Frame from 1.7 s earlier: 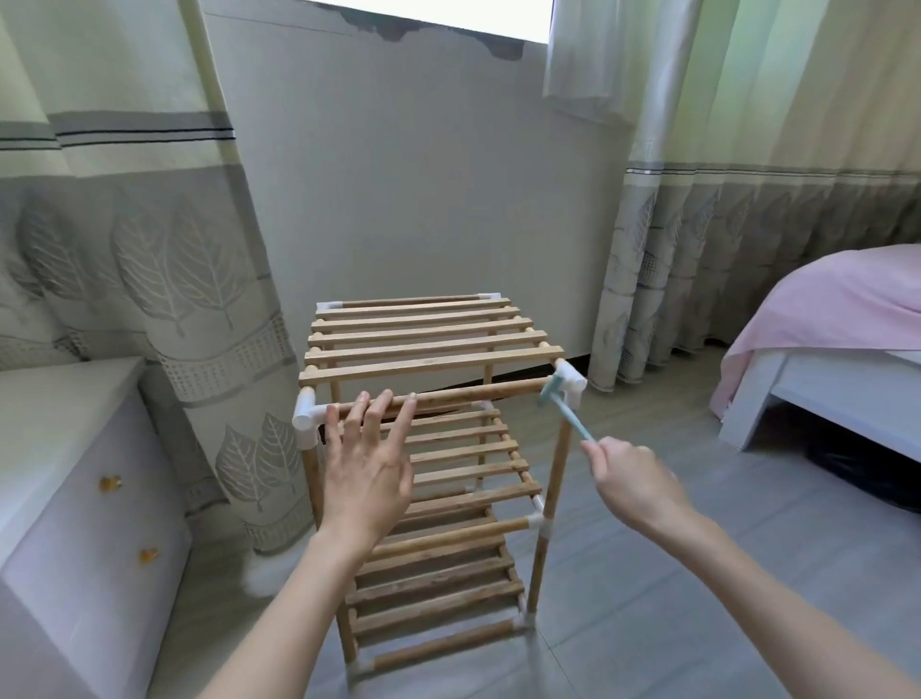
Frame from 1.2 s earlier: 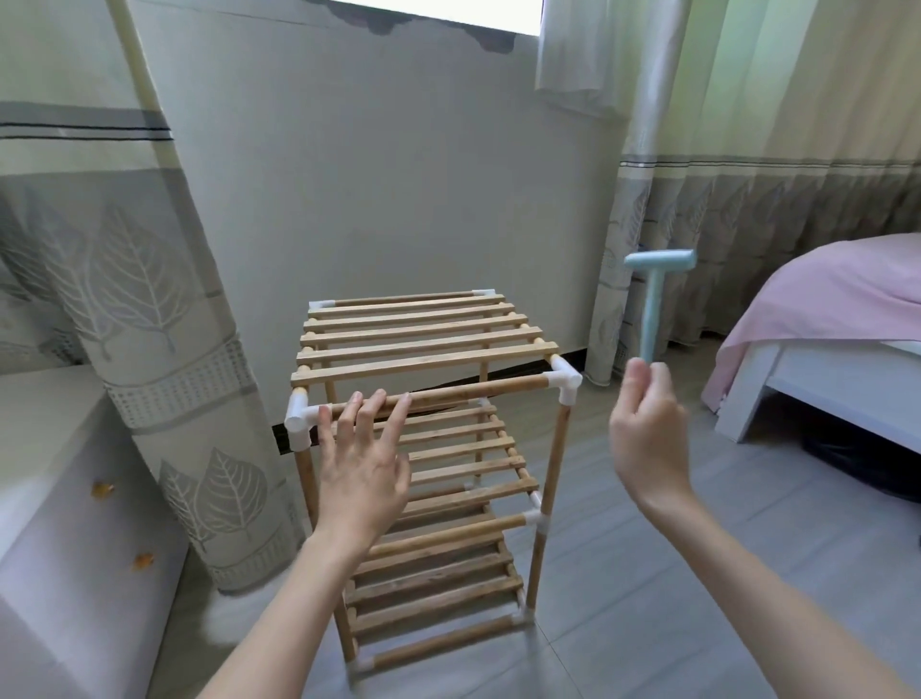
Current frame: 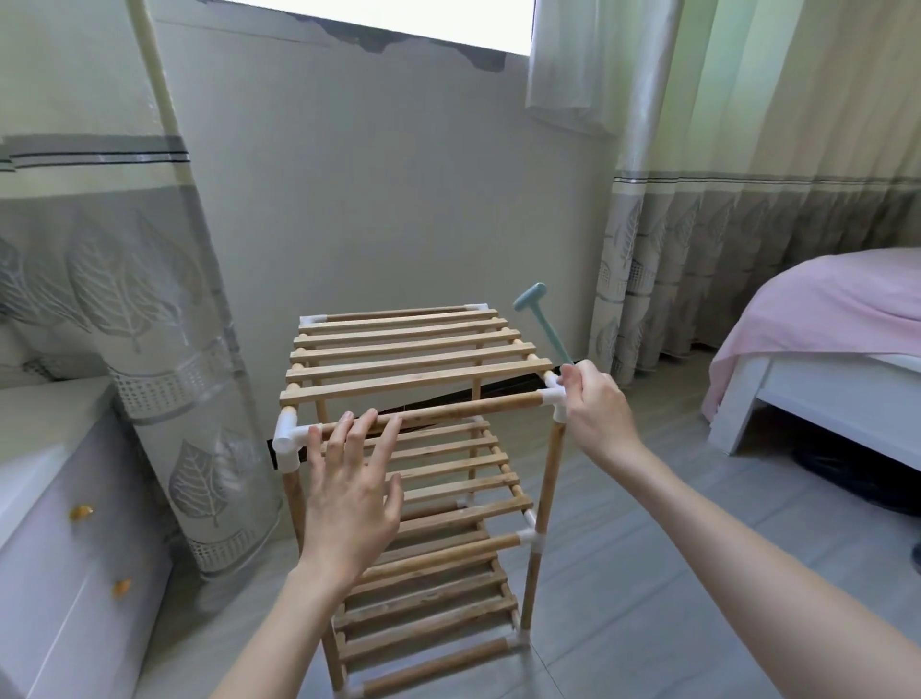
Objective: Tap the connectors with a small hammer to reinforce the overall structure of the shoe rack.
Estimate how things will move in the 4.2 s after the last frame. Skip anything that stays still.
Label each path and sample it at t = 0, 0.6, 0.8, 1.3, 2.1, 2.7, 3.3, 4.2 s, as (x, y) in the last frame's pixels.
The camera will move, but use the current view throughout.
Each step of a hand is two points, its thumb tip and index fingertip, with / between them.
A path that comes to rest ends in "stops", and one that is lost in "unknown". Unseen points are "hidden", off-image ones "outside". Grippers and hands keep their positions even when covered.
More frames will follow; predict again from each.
wooden slatted shoe rack: (420, 473) (387, 487) (377, 497) (367, 495) (354, 495) (347, 495) (323, 488) (327, 483)
small light-blue hammer: (547, 327) (461, 355) (468, 355) (407, 398) (431, 290) (412, 383) (448, 293) (473, 307)
left hand: (393, 485)/(393, 417) (376, 436)/(351, 397) (439, 479)/(430, 458) (337, 452)/(344, 448) (320, 461)/(327, 453) (269, 463)/(270, 454) (280, 502)/(282, 423) (291, 479)/(281, 406)
right hand: (566, 363)/(562, 390) (484, 403)/(472, 444) (479, 397)/(463, 429) (438, 419)/(447, 459) (439, 361)/(445, 397) (439, 407)/(452, 455) (479, 320)/(483, 359) (489, 348)/(488, 387)

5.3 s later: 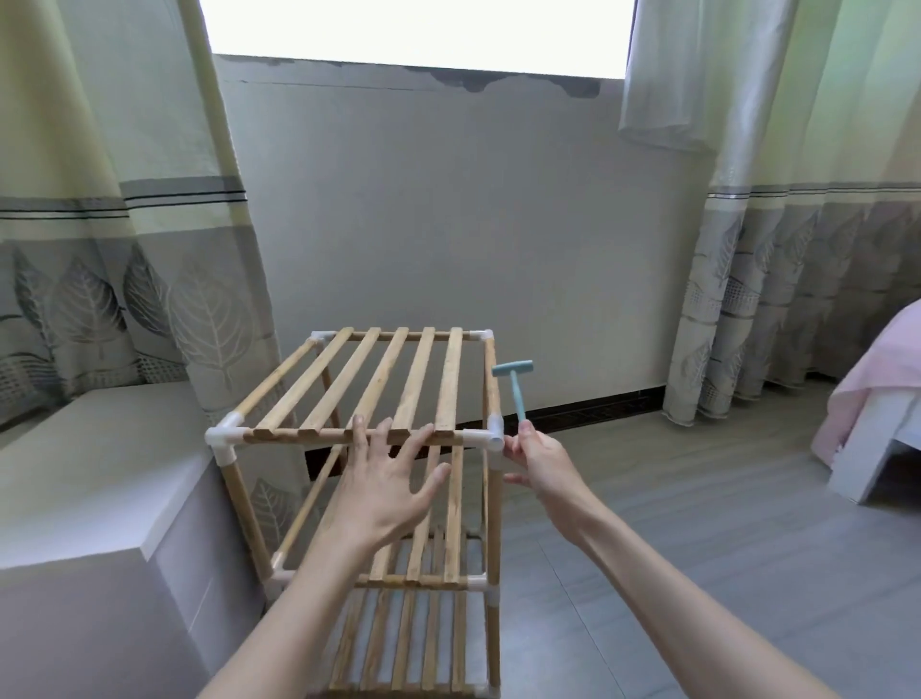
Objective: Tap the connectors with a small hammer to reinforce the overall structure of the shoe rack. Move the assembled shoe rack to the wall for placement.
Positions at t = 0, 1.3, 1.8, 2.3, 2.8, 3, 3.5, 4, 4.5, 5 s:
wooden slatted shoe rack: (396, 497) (384, 508) (384, 507) (384, 506) (382, 512) (382, 512) (382, 512) (382, 512) (386, 520) (401, 499)
small light-blue hammer: (517, 393) (473, 450) (634, 502) (487, 543) (362, 688) (299, 677) outside outside outside outside
left hand: (443, 459)/(426, 416) (360, 467)/(365, 429) (368, 467)/(367, 430) (367, 477)/(362, 426) (286, 613)/(308, 590) outside/(285, 662) outside outside (266, 594)/(239, 569) (271, 560)/(276, 551)
right hand: (520, 417)/(504, 451) (499, 473)/(499, 516) (582, 534)/(549, 566) (487, 575)/(467, 620) outside (311, 683)/(317, 696) outside outside (430, 664)/(434, 662) (488, 612)/(486, 614)

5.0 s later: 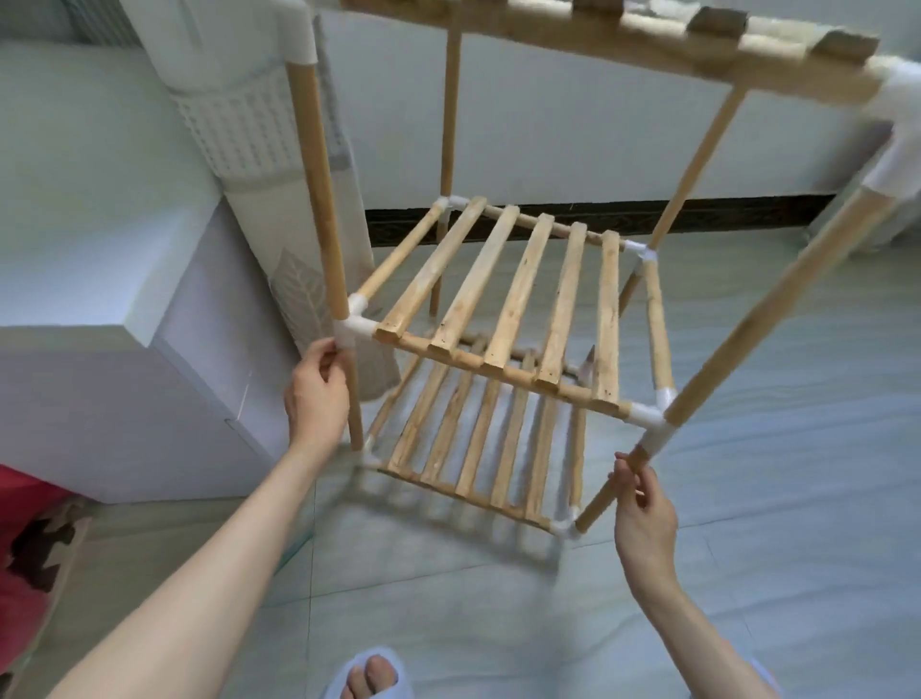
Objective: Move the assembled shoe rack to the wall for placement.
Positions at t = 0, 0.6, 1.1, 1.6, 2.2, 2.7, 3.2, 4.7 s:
wooden slatted shoe rack: (511, 295) (561, 320) (557, 342) (586, 376) (636, 367) (605, 219) (681, 49) outside
left hand: (335, 349)/(339, 337) (416, 281)/(408, 278) (439, 292)/(450, 309) (422, 477)/(419, 486) (488, 165)/(479, 226) outside outside outside
right hand: (625, 456)/(612, 452) (771, 344)/(739, 380) (734, 346)/(716, 360) (806, 551)/(788, 529) outside outside outside/(859, 18) outside

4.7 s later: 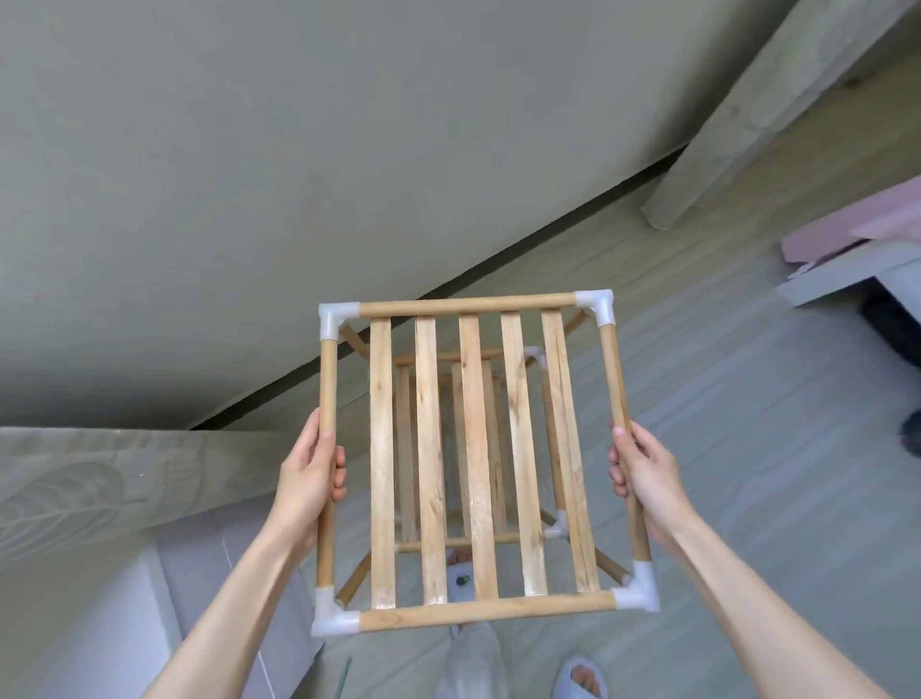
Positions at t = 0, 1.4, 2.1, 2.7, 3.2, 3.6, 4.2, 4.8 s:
wooden slatted shoe rack: (475, 454) outside outside outside outside outside outside outside

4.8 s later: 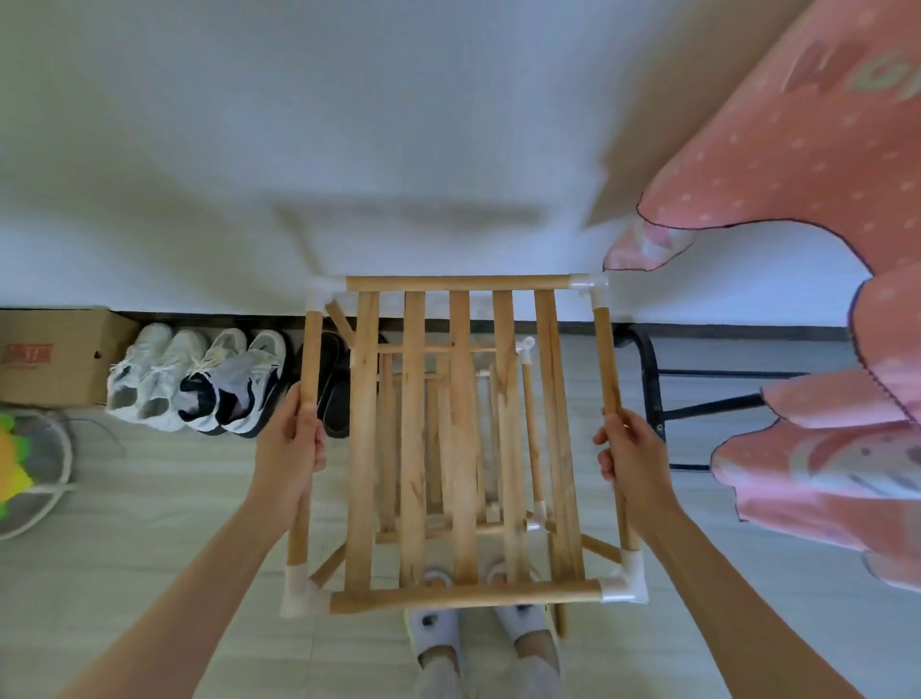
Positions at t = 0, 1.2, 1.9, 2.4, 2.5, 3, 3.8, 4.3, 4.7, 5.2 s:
wooden slatted shoe rack: (458, 440) (428, 386) (428, 386) (428, 386) (428, 386) (428, 386) (414, 391) (398, 386) (407, 393) (424, 368)
round wooden rod: (558, 605) (558, 605) (558, 605) (582, 574) (586, 571) (626, 537) (632, 599) (595, 558) (527, 493) (527, 516)
left hand: (312, 403)/(329, 398) (497, 521)/(507, 474) (607, 618)/(627, 586) (555, 553)/(572, 525) (558, 551)/(569, 525) (567, 572)/(567, 563) (593, 614)/(600, 603) (528, 620)/(510, 570) (518, 644)/(499, 592) (509, 669)/(493, 610)
right hand: (606, 418)/(594, 413) (653, 524)/(645, 502) (662, 637)/(660, 624) (580, 565)/(587, 557) (586, 560)/(588, 558) (612, 527)/(610, 524) (580, 589)/(564, 566) (559, 540)/(549, 527) (515, 479)/(519, 488) (507, 511)/(506, 497)

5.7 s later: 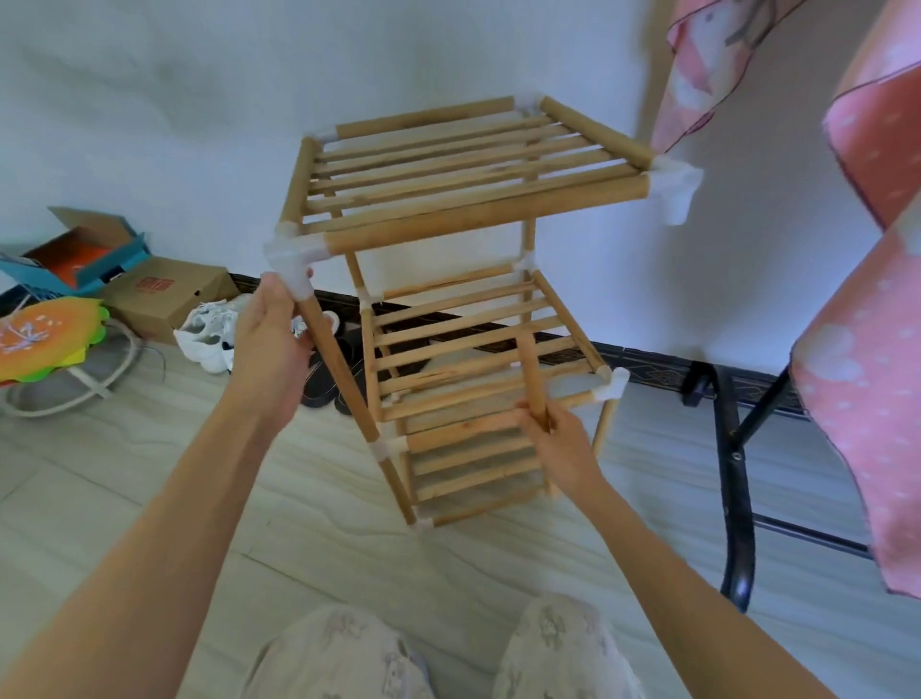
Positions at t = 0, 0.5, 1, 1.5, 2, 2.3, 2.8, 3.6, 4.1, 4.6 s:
wooden slatted shoe rack: (468, 331) (477, 340) (512, 351) (512, 346) (503, 352) (503, 351) (507, 350) (503, 339) (507, 349) (520, 348)
round wooden rod: (538, 406) (552, 436) (569, 466) (683, 447) (722, 436) (724, 415) (714, 390) stops
left hand: (277, 268)/(316, 280) (285, 321)/(336, 315) (303, 321)/(325, 316) (571, 324)/(593, 308) (677, 339)/(684, 300) (692, 304)/(694, 268) (704, 292)/(707, 249) (589, 474)/(616, 432) (581, 474)/(611, 434) (553, 491)/(567, 460)
right hand: (515, 408)/(510, 406) (542, 436)/(537, 420) (553, 468)/(559, 477) (658, 425)/(653, 418) (701, 444)/(701, 455) (696, 403)/(696, 418) (694, 369)/(692, 390) (685, 419)/(685, 419) (673, 424)/(675, 426) (679, 422)/(680, 426)

